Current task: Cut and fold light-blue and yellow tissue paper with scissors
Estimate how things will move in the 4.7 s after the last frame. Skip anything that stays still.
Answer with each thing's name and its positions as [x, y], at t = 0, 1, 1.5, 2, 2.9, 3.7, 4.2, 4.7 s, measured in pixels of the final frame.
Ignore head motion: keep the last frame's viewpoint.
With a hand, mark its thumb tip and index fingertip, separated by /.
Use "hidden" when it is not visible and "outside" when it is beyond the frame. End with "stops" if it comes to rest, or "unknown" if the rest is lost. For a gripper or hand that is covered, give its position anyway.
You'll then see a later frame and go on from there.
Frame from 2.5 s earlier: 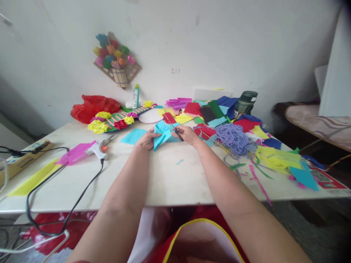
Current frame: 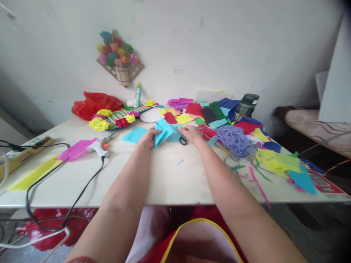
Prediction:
black-handled scissors: [182, 138] [182, 140] [182, 140] [182, 140] [181, 138] [188, 119] [190, 123] [192, 128]
light-blue tissue paper piece: [163, 131] [166, 127] [166, 125] [150, 122] [143, 133] stops
light-blue tissue paper piece: [174, 135] [174, 135] [174, 135] [174, 135] [174, 132] [174, 124] stops
left hand: [162, 132]/[165, 123] [160, 126]/[161, 125] [158, 122]/[158, 129] [140, 121]/[143, 127] [172, 135]/[167, 137] [165, 124]/[162, 126] [164, 125]/[161, 126] [163, 123]/[160, 124]
right hand: [179, 128]/[181, 133] [177, 129]/[177, 133] [176, 128]/[176, 131] [186, 130]/[183, 130] [184, 140]/[182, 134] [190, 119]/[191, 117] [194, 112]/[190, 120] [184, 125]/[188, 127]

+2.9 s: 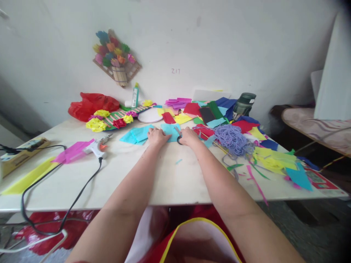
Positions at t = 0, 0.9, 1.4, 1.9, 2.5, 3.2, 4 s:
black-handled scissors: [179, 137] [186, 119] [188, 123] [190, 127] [193, 125] [194, 123] [199, 122]
light-blue tissue paper piece: [171, 132] [171, 124] [169, 126] [168, 124] [175, 135] [175, 125] [181, 129]
left hand: [171, 135]/[165, 137] [163, 124]/[160, 126] [162, 125]/[159, 127] [160, 123]/[157, 124] [165, 129]/[164, 127] [165, 127]/[163, 127] [159, 120]/[169, 123]
right hand: [182, 140]/[180, 134] [187, 119]/[189, 116] [192, 112]/[188, 119] [182, 125]/[186, 127] [183, 125]/[188, 124] [185, 121]/[190, 119] [189, 121]/[192, 116]

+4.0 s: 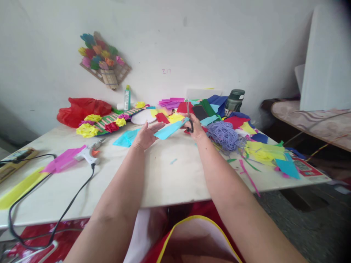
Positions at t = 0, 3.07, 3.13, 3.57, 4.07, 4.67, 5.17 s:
black-handled scissors: [190, 121] [178, 134] [178, 134] hidden hidden hidden hidden
light-blue tissue paper piece: [170, 129] [159, 130] [160, 130] [165, 132] [167, 131] [168, 130] [169, 130]
left hand: [151, 121]/[162, 124] [158, 127]/[157, 125] [159, 127]/[158, 125] [164, 128]/[164, 126] [164, 127]/[160, 134] [167, 128]/[166, 127] [169, 127]/[170, 130]
right hand: [181, 121]/[184, 116] [179, 134]/[181, 131] [179, 130]/[181, 130] [167, 125]/[171, 133] [172, 126]/[174, 130] [170, 127]/[172, 130] [169, 126]/[171, 132]

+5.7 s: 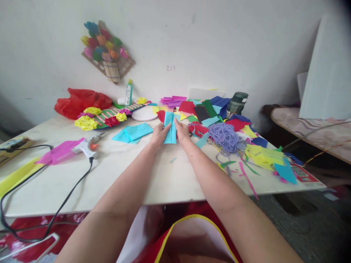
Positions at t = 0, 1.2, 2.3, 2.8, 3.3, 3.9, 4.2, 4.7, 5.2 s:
black-handled scissors: hidden [182, 137] [180, 132] [176, 126] [172, 133] [172, 127] [173, 124] stops
light-blue tissue paper piece: [171, 128] [173, 133] [159, 125] [153, 122] [152, 124] [153, 122] [159, 123] [162, 122] [162, 124]
left hand: [172, 124]/[169, 129] [177, 135]/[174, 136] [162, 122]/[162, 125] [154, 119]/[156, 121] [151, 120]/[153, 120] [154, 119]/[156, 120] [161, 120]/[162, 121] [166, 122]/[166, 123] [167, 126]/[167, 126]
right hand: [174, 119]/[175, 129] [176, 120]/[178, 120] [185, 136]/[184, 131] [176, 129]/[175, 128] [167, 135]/[169, 136] [166, 132]/[170, 129] [166, 126]/[171, 123] [168, 125]/[172, 121] [170, 126]/[172, 122]

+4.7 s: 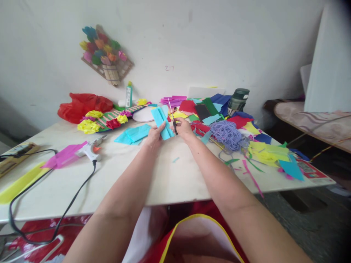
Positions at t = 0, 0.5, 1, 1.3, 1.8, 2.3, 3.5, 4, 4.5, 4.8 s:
black-handled scissors: [174, 123] [174, 123] [175, 123] [175, 123] [176, 124] [175, 126] [172, 133] stops
light-blue tissue paper piece: [163, 123] [163, 125] [164, 126] [164, 126] [163, 125] [160, 124] [155, 125] stops
left hand: [166, 123]/[167, 123] [168, 126]/[168, 126] [169, 128]/[168, 127] [168, 128]/[168, 127] [168, 127]/[166, 127] [165, 125]/[163, 125] [160, 124]/[158, 123] stops
right hand: [169, 125]/[172, 121] [171, 126]/[173, 122] [171, 126]/[173, 122] [171, 126]/[173, 122] [170, 127]/[174, 123] [172, 128]/[173, 124] [170, 138]/[173, 134] [170, 137]/[172, 134] stops

